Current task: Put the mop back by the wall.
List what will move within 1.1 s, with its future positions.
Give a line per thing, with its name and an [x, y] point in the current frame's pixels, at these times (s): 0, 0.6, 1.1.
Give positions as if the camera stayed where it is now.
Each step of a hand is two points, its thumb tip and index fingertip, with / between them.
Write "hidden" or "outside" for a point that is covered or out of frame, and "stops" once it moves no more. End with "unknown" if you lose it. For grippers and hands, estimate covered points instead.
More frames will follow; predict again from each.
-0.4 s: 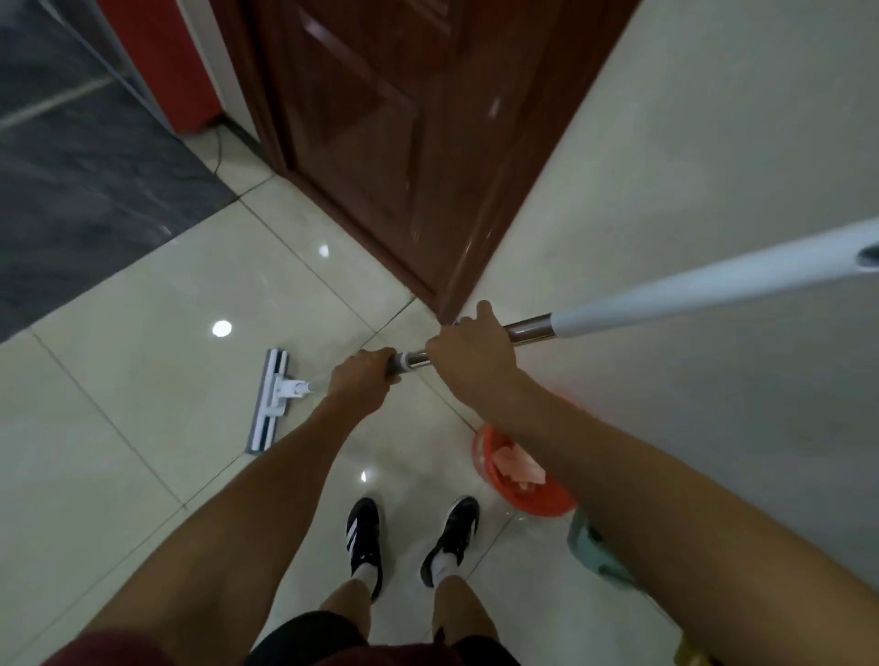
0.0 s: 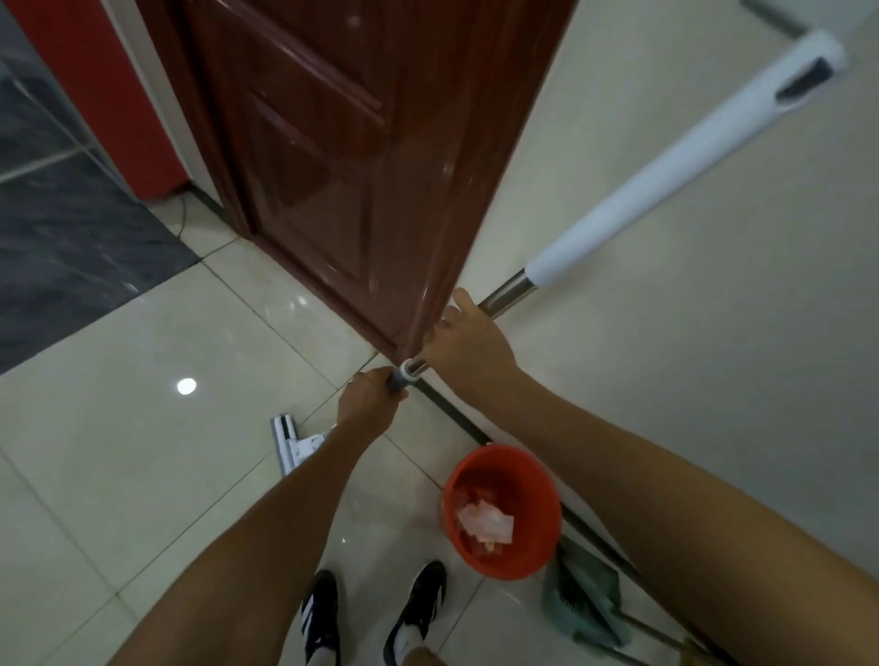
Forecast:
mop with white and steel handle: [460, 334] [536, 263] [569, 259]
left hand: [406, 391]/[399, 379] [494, 338]/[488, 333] [488, 338]/[495, 340]
right hand: [437, 348]/[446, 354] [540, 284]/[535, 285] [560, 284]/[553, 281]

